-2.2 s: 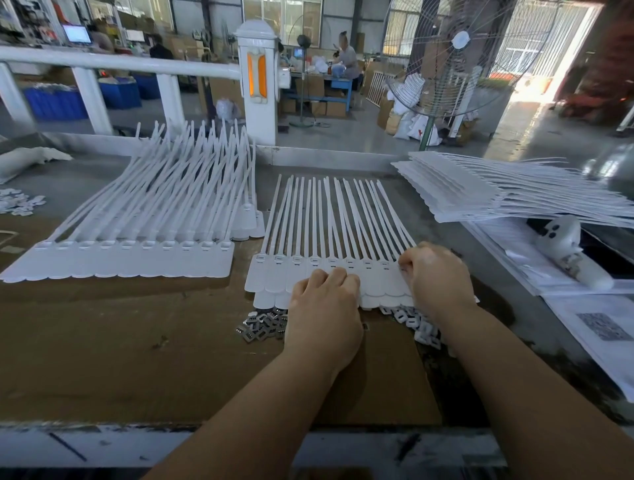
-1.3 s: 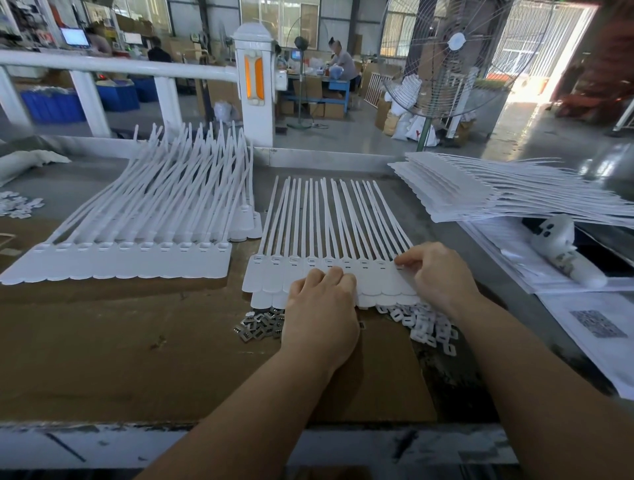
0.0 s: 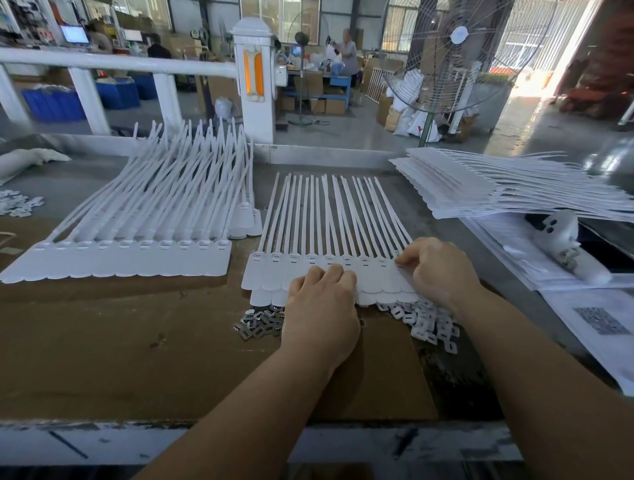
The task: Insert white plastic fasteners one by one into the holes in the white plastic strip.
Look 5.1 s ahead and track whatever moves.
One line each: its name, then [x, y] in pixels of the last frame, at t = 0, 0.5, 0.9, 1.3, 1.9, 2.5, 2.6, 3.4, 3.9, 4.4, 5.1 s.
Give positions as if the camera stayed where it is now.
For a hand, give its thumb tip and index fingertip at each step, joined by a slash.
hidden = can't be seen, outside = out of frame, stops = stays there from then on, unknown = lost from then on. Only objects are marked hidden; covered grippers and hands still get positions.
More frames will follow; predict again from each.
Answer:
small white plastic fastener: hidden hidden hidden [417, 329] [427, 260] [422, 259] stops
right hand: [411, 258]/[394, 257] [414, 280]/[404, 279] [411, 314]/[406, 310] [407, 329]/[409, 325] [434, 259]/[423, 254] [428, 249]/[421, 250] [427, 249]/[419, 250] [434, 257]/[417, 252] [439, 261]/[414, 260] [432, 262]/[416, 263] [424, 258]/[417, 256]

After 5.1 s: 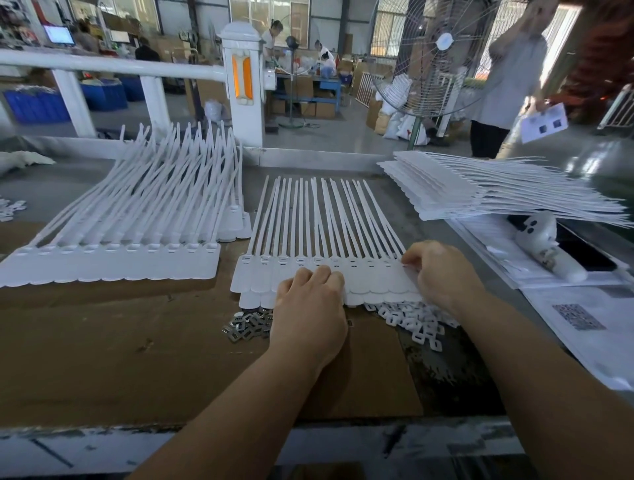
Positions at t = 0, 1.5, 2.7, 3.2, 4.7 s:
white plastic seal strip: [320, 256] [325, 247] [328, 254] stops
left hand: [332, 284]/[342, 284] [334, 253]/[337, 255] [333, 291]/[319, 258] [330, 286]/[320, 256] [318, 261]/[326, 249]
right hand: [409, 260]/[402, 257] [369, 283]/[361, 286] [371, 283]/[360, 286] [371, 281]/[360, 284] [384, 276]/[369, 264]

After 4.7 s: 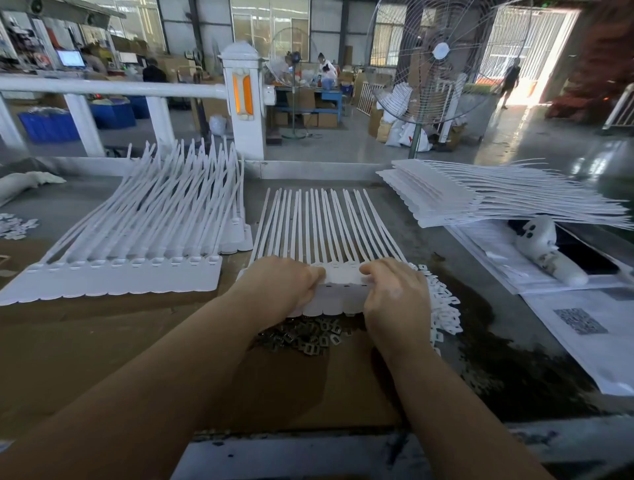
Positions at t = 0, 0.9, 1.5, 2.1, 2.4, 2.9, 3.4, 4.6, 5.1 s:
white plastic seal strip: [329, 259] [331, 263] [332, 264] [330, 262] [329, 248] [324, 248] [324, 249] [318, 250] [318, 250]
white plastic seal strip: [335, 302] [344, 304] [347, 307] [346, 299] [346, 275] [342, 280] [325, 283] [315, 283] [314, 283]
white plastic seal strip: [138, 252] [138, 252] [138, 252] [138, 252] [138, 252] [138, 252] [138, 252] [147, 248] [152, 256]
left hand: [316, 270]/[325, 259] [325, 283]/[334, 273] [335, 305]/[336, 276] [332, 294]/[326, 282] [325, 268]/[321, 267] [322, 273]/[317, 272] [295, 258]/[300, 256] [213, 236]/[226, 215] [254, 250]/[243, 244]
right hand: [381, 285]/[366, 273] [392, 278]/[374, 263] [388, 280]/[371, 269] [387, 281]/[370, 268] [394, 274]/[376, 261] [389, 280]/[372, 263] [373, 290]/[354, 273] [372, 293]/[356, 280] [372, 292]/[355, 281]

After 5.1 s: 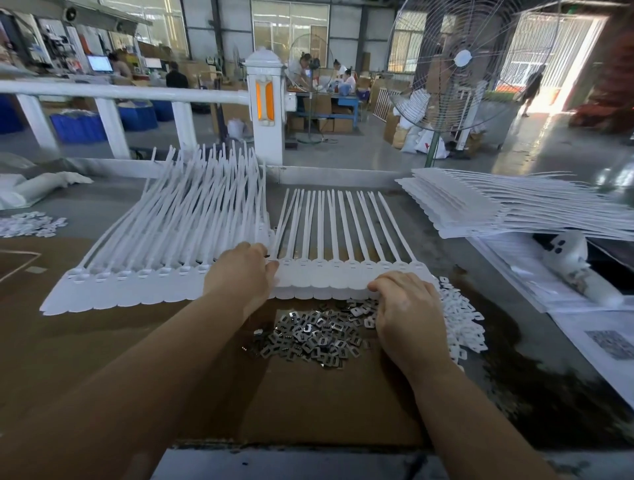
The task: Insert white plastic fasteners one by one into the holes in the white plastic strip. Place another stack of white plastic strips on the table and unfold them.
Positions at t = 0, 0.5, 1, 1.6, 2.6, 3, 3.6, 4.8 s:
white plastic seal strip: [339, 258] [340, 259] [341, 259] [341, 259] [342, 258] [343, 258] [343, 258] [354, 242]
white plastic seal strip: [176, 259] [176, 261] [174, 261] [170, 253] [163, 216] [164, 205] [197, 178] [336, 256]
left hand: [274, 256]/[263, 250] [243, 273]/[237, 256] [225, 283]/[226, 256] [211, 275]/[210, 249] [147, 237]/[183, 183] [160, 229]/[206, 186] [194, 209]/[249, 168] [359, 273]/[391, 238]
right hand: [392, 304]/[376, 292] [390, 303]/[375, 294] [390, 306]/[376, 294] [389, 306]/[375, 293] [389, 302]/[374, 291] [390, 303]/[375, 292] [391, 303]/[375, 292] [401, 300]/[400, 292]

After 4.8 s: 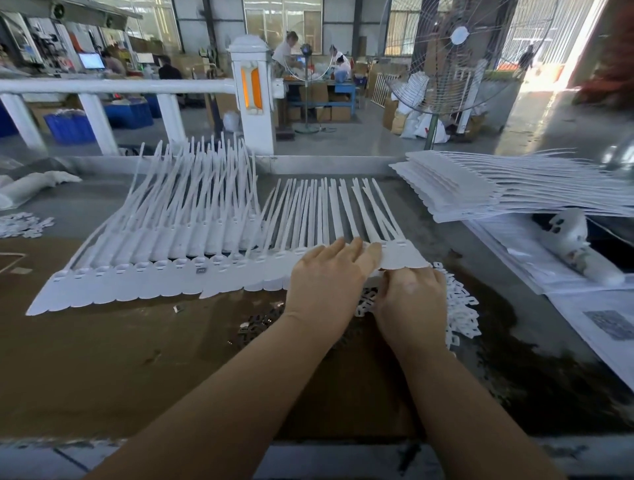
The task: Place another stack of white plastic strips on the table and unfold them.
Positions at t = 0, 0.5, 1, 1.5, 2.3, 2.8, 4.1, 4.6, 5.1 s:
white plastic seal strip: [342, 230] [347, 277] [335, 269] [335, 250] [334, 248] [334, 248] [335, 249] [342, 267] [337, 260]
white plastic seal strip: [317, 243] [319, 241] [318, 235] [335, 191] [343, 147] [353, 131] [352, 157] [350, 235] [340, 255]
left hand: [347, 261]/[378, 224] [328, 269]/[343, 229] [256, 263]/[288, 211] [274, 224]/[318, 156] [272, 179]/[306, 110] [277, 176]/[315, 110] [280, 190]/[325, 131] [303, 264]/[338, 213] [311, 277]/[339, 242]
right hand: [391, 287]/[390, 279] [395, 281]/[392, 287] [389, 281]/[383, 271] [381, 281]/[370, 271] [379, 278]/[369, 272] [379, 281]/[368, 272] [378, 279]/[367, 273] [378, 274]/[368, 277] [373, 275]/[366, 282]

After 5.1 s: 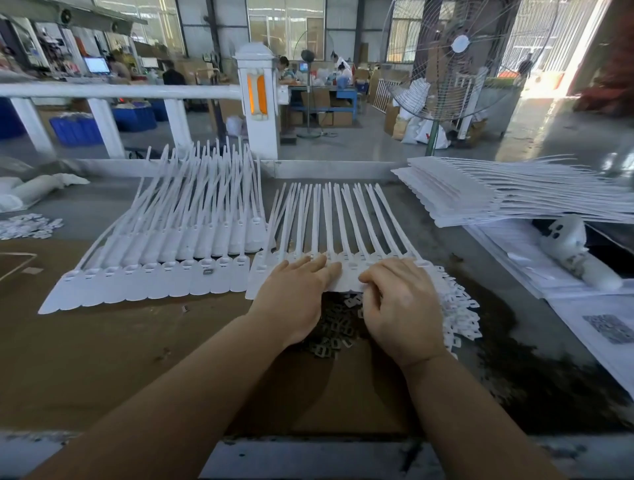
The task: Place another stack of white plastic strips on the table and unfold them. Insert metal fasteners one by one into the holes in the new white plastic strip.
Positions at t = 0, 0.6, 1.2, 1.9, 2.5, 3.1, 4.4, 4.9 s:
white plastic seal strip: [342, 257] [334, 268] [334, 267] [329, 267] stops
small metal fastener: [208, 271] [231, 264] [252, 258] [255, 258] [256, 256] [254, 255] hidden hidden
left hand: [314, 279]/[341, 245] [252, 249]/[263, 247] [246, 261]/[254, 254] [247, 260]/[256, 254] [246, 257]/[259, 253] [244, 257]/[256, 250] [258, 266]/[259, 247] [256, 266]/[259, 245]
right hand: [373, 277]/[367, 284] [359, 286]/[354, 288] [358, 289]/[354, 289] [356, 286]/[354, 288] [355, 286]/[352, 287] [355, 285]/[353, 287] [352, 290]/[350, 290] [341, 291]/[345, 289]

